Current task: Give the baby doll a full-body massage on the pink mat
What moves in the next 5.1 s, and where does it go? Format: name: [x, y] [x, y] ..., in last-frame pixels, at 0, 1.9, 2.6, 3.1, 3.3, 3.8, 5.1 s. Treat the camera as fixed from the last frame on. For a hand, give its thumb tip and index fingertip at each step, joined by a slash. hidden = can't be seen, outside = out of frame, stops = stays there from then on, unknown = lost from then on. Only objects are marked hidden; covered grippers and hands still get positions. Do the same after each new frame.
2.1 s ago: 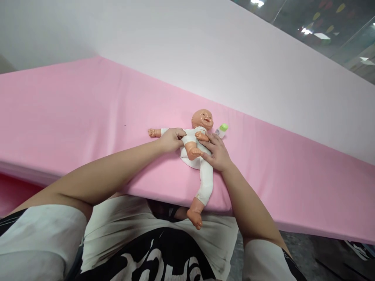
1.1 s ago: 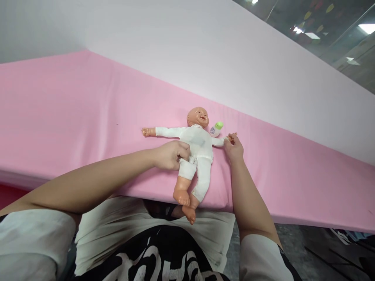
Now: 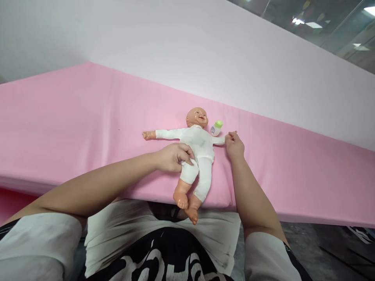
baby doll with white cloth body: [197, 147] [194, 145] [186, 142] [187, 143] stops
right hand: [227, 136]/[228, 133] [211, 151]/[204, 144] [195, 163]/[193, 142] [196, 163]/[194, 152] [207, 147]/[209, 140] [194, 158]/[197, 139] [197, 155]/[195, 140]

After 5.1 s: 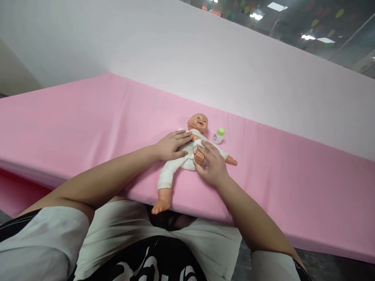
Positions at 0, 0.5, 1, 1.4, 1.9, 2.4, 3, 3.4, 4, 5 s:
left hand: [186, 153]/[194, 137] [172, 127]/[171, 125] [175, 127]/[175, 121] [188, 147]/[191, 134] [171, 124]/[171, 126] [181, 138]/[183, 128] [182, 139]/[185, 128] [171, 129]/[169, 128] [184, 144]/[191, 132] [173, 126]/[172, 123]
right hand: [197, 161]/[196, 146] [179, 201]/[182, 181] [178, 205]/[179, 182] [194, 160]/[195, 145] [176, 206]/[187, 189] [183, 194]/[188, 172] [194, 162]/[197, 149] [182, 205]/[194, 190] [193, 166]/[195, 151] [174, 227]/[180, 200]

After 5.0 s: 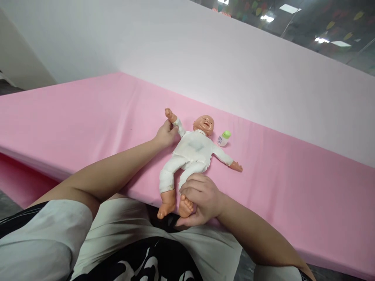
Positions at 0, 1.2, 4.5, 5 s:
right hand: [175, 231]/[182, 203] [177, 225]/[189, 200] [215, 142]/[220, 134] [209, 144]/[208, 135]

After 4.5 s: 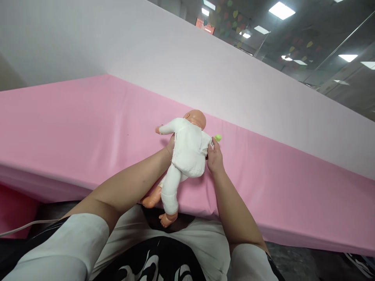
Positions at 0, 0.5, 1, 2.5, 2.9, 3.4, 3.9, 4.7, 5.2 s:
baby doll with white cloth body: [189, 152] [187, 151] [192, 150] stops
right hand: [209, 144]/[212, 138] [204, 147]/[202, 139] [204, 145]/[204, 144] [198, 170]/[202, 144] [197, 163]/[203, 144] [198, 158]/[200, 151] [199, 159]/[197, 161] [198, 155]/[196, 153] [199, 152]/[198, 147]

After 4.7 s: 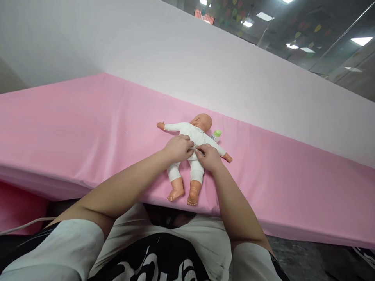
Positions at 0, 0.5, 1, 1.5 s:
left hand: [192, 149]/[191, 147] [191, 147]/[194, 144] [193, 145]/[194, 141] [193, 148]/[195, 140]
right hand: [197, 151]/[195, 149] [198, 148]/[197, 142] [197, 147]/[197, 143] [196, 148]/[197, 139]

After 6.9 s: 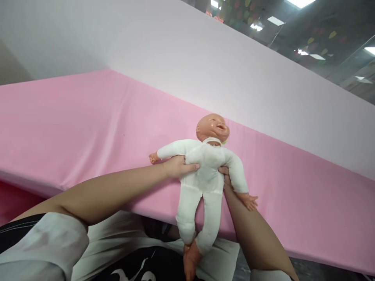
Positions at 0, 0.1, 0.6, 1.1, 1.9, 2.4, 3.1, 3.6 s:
baby doll with white cloth body: [204, 172] [201, 171] [198, 166] [193, 158] [192, 157] [191, 158] stops
left hand: [200, 167]/[201, 158] [200, 164]/[200, 158] [197, 157]/[194, 153] [190, 147]/[179, 152] [192, 135]/[191, 132] [200, 125]/[196, 120] [196, 124]/[195, 120] [199, 125]/[196, 121]

